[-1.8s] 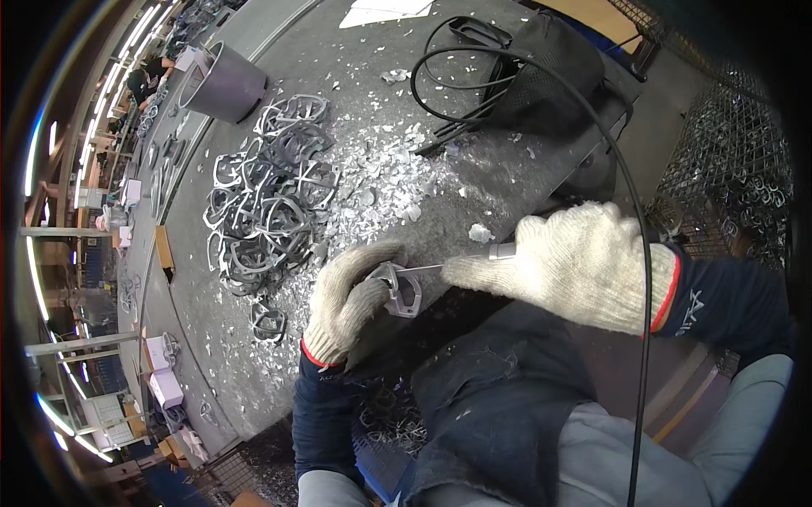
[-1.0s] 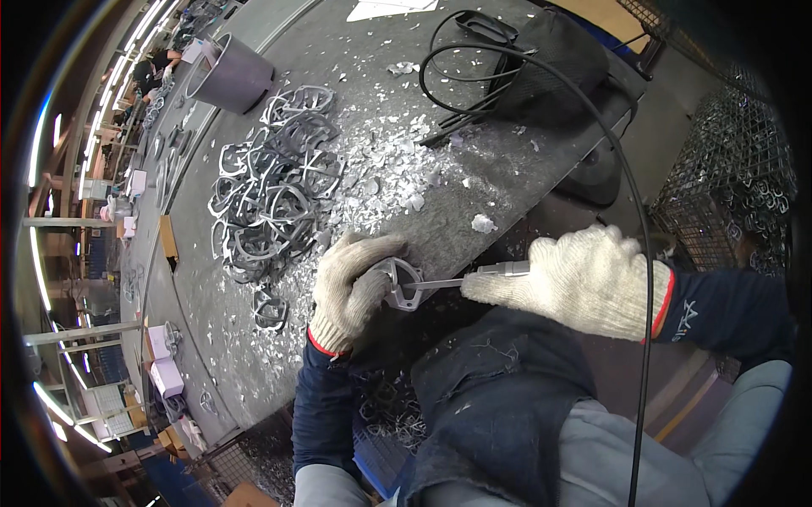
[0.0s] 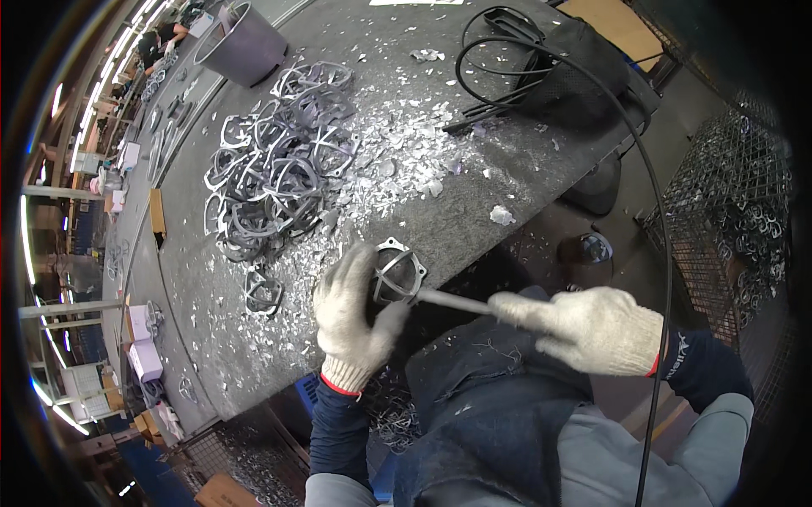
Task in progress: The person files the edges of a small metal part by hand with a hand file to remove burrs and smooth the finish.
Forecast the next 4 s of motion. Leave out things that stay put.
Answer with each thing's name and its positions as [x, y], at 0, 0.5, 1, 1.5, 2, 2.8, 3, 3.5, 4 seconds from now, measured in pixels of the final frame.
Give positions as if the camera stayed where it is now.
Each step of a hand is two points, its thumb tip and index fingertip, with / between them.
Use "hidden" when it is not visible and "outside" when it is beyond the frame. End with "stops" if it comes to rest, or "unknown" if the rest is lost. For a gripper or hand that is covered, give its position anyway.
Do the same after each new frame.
pneumatic file with flat blade: [520, 314] [507, 262] [506, 304] [494, 345] [500, 277] [520, 250] [520, 264] [520, 277] [515, 316]
small cast metal cage part: [398, 271] [402, 271] [405, 275] [405, 276] [405, 280] [400, 286] [399, 288] [397, 290] [407, 273]
left hand: [391, 303]/[371, 251] [396, 306]/[387, 254] [410, 316]/[391, 254] [407, 316]/[384, 259] [405, 317]/[381, 240] [397, 328]/[399, 249] [395, 325]/[402, 250] [392, 329]/[398, 250] [389, 314]/[388, 234]
right hand: [542, 346]/[492, 300] [529, 267]/[472, 257] [514, 338]/[465, 282] [505, 381]/[467, 315] [516, 296]/[456, 290] [539, 267]/[480, 265] [537, 290]/[496, 279] [549, 310]/[500, 273] [540, 345]/[483, 300]

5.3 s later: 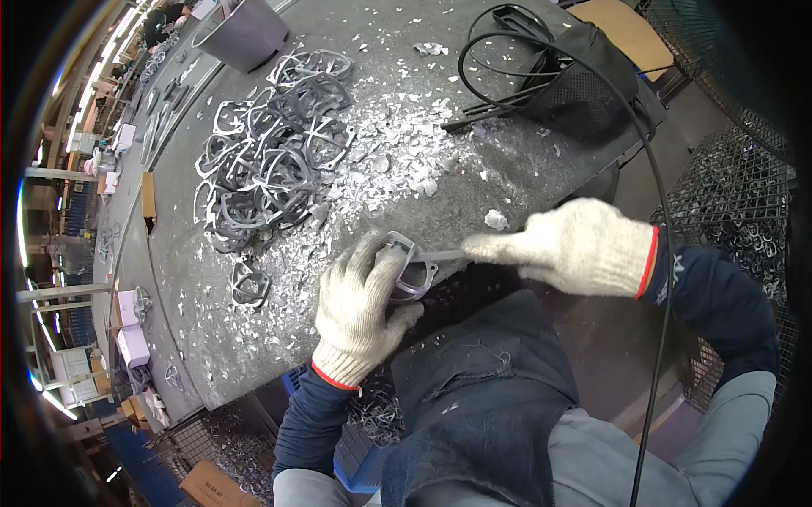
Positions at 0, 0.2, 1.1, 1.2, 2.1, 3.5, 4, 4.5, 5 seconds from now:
pneumatic file with flat blade: [510, 251] [513, 284] [528, 287] [516, 304] [510, 328] [484, 354] [484, 361] [526, 349] [528, 311]
small cast metal cage part: [407, 266] [406, 268] [242, 310] [155, 304] [140, 305] [140, 305] [140, 305] [140, 305] hidden
small cast metal cage part: [250, 285] [250, 285] [250, 285] [250, 285] [250, 285] [250, 285] [250, 285] [264, 280] [400, 256]
left hand: [409, 315]/[399, 249] [407, 315]/[399, 253] [230, 332]/[166, 323] [165, 332]/[132, 356] [209, 405]/[202, 412] [135, 336]/[134, 341] [263, 299]/[236, 270] [252, 280]/[242, 249] [389, 263]/[386, 219]
right hand: [528, 265]/[469, 248] [536, 289]/[477, 282] [548, 322]/[520, 256] [534, 331]/[499, 265] [524, 357]/[492, 303] [493, 384]/[469, 322] [496, 386]/[473, 336] [533, 373]/[517, 326] [545, 347]/[522, 297]

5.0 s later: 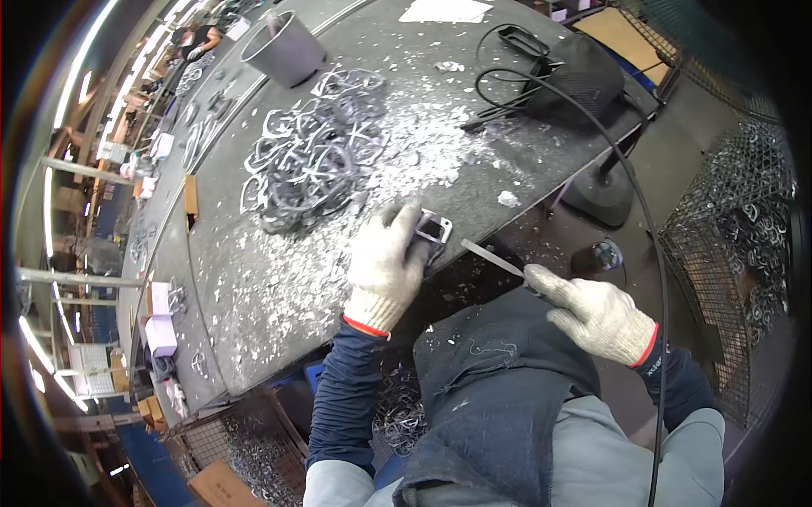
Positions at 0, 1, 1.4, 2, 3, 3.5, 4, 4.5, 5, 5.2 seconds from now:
pneumatic file with flat blade: [543, 286] [512, 272] [507, 267] [516, 281] [506, 255] [498, 254] [505, 248] [516, 280] [515, 263] [508, 261]
small cast metal cage part: [428, 236] [422, 239] [423, 239] [432, 239] [402, 248] [406, 255] [411, 251] [414, 253] [409, 249] [410, 248]
left hand: [418, 244]/[416, 204] [416, 271]/[410, 215] [417, 270]/[414, 213] [418, 270]/[423, 211] [384, 232]/[398, 218] [385, 241]/[401, 221] [389, 241]/[409, 220] [396, 239]/[415, 218] stops
right hand: [561, 322]/[537, 273] [521, 299]/[479, 255] [514, 288]/[469, 234] [528, 297]/[489, 241] [534, 265]/[478, 250] [543, 270]/[477, 251] [547, 261]/[481, 256] [546, 306]/[489, 255] [545, 292]/[493, 255] [541, 287]/[489, 253]

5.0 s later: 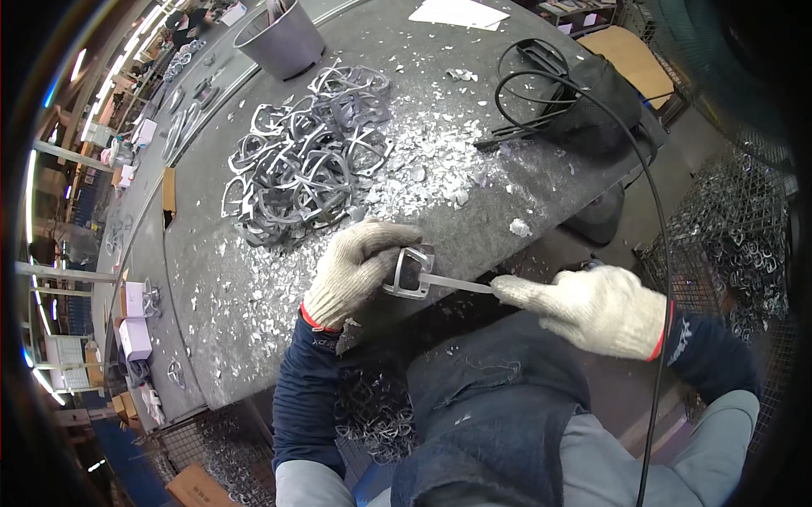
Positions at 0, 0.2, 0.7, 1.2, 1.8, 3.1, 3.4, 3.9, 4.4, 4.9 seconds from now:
pneumatic file with flat blade: [523, 295] [516, 293] [529, 316] [540, 251] [532, 297] [500, 324] [498, 337] [503, 328] [501, 325] [511, 320]
small cast metal cage part: [410, 273] [410, 272] [417, 276] [428, 272] [428, 286] [413, 277] stops
left hand: [394, 256]/[411, 237] [394, 256]/[413, 238] [401, 260]/[420, 238] [417, 251]/[430, 235] [407, 272]/[436, 254] [408, 320]/[397, 257] [411, 320]/[396, 262] [417, 319]/[397, 262] [420, 318]/[403, 263] [418, 314]/[406, 257]
right hand: [550, 325]/[502, 287] [546, 320]/[498, 285] [549, 347]/[501, 282] [548, 275]/[488, 260] [559, 309]/[500, 292] [521, 347]/[476, 305] [511, 367]/[482, 308] [515, 359]/[492, 297] [518, 362]/[499, 299] [529, 350]/[484, 297]

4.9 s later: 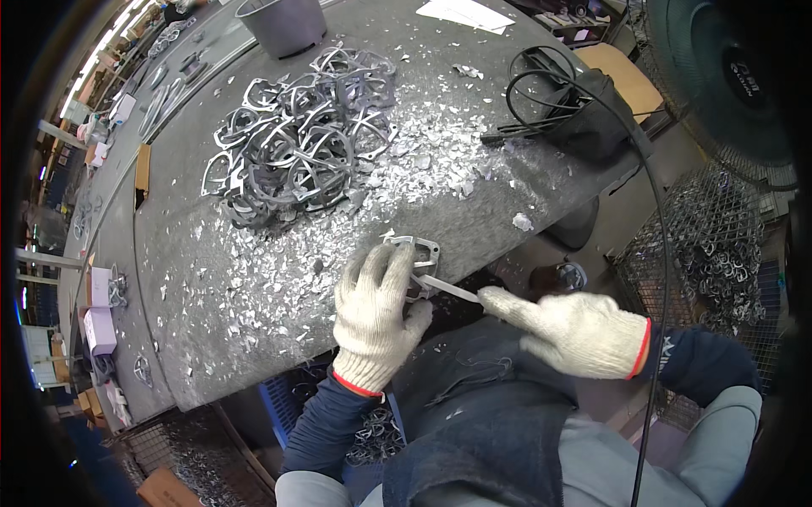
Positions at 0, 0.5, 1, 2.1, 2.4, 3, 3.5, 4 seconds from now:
pneumatic file with flat blade: [513, 312] [513, 279] [512, 248] [524, 267] [512, 281] [503, 330] [495, 335] [506, 293]
small cast metal cage part: [415, 265] [421, 258] [423, 256] [411, 270] [405, 278] [403, 259] stops
left hand: [413, 306]/[407, 245] [427, 292]/[409, 233] [419, 283]/[407, 222] [414, 288]/[402, 228] [402, 298]/[407, 237] [397, 298]/[394, 242] [396, 291]/[389, 244] [405, 294]/[393, 243]
right hand: [530, 342]/[486, 288] [543, 304]/[488, 278] [517, 270]/[473, 246] [539, 287]/[481, 270] [520, 313]/[487, 280] [511, 358]/[484, 293] [505, 364]/[477, 306] [526, 315]/[483, 275]

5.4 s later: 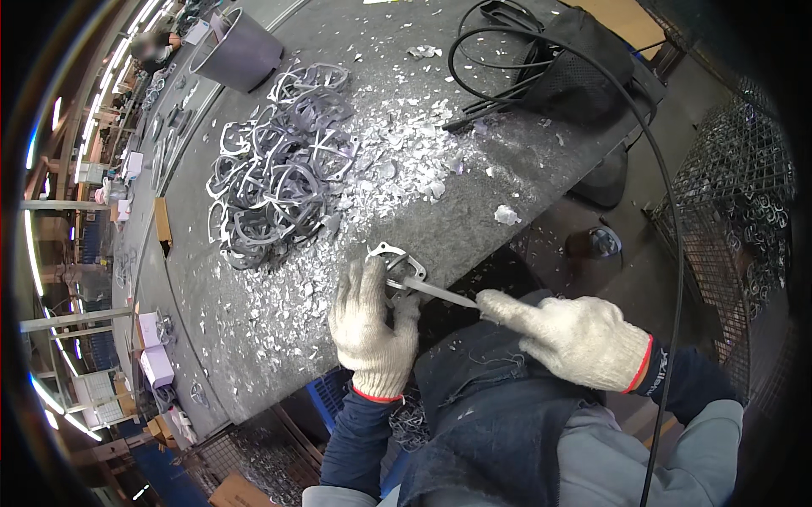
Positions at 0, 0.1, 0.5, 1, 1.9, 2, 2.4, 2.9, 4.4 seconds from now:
pneumatic file with flat blade: [507, 314] [502, 309] [502, 315] [490, 321] [519, 251] [523, 281] [528, 295] [520, 240] [531, 330]
small cast metal cage part: [396, 270] [395, 269] [399, 270] [405, 268] [409, 263] [410, 263] [411, 260] [420, 262] [431, 265]
left hand: [406, 302]/[376, 260] [407, 303]/[376, 260] [407, 301]/[361, 257] [408, 303]/[367, 258] [410, 299]/[382, 247] [409, 299]/[384, 246] [405, 299]/[385, 230] [414, 295]/[407, 238] [421, 307]/[428, 253]
right hand: [527, 346]/[484, 293] [525, 335]/[477, 293] [524, 347]/[473, 286] [499, 353]/[452, 275] [550, 278]/[494, 253] [555, 296]/[491, 263] [554, 324]/[502, 280] [554, 244]/[491, 238] [545, 353]/[493, 287]

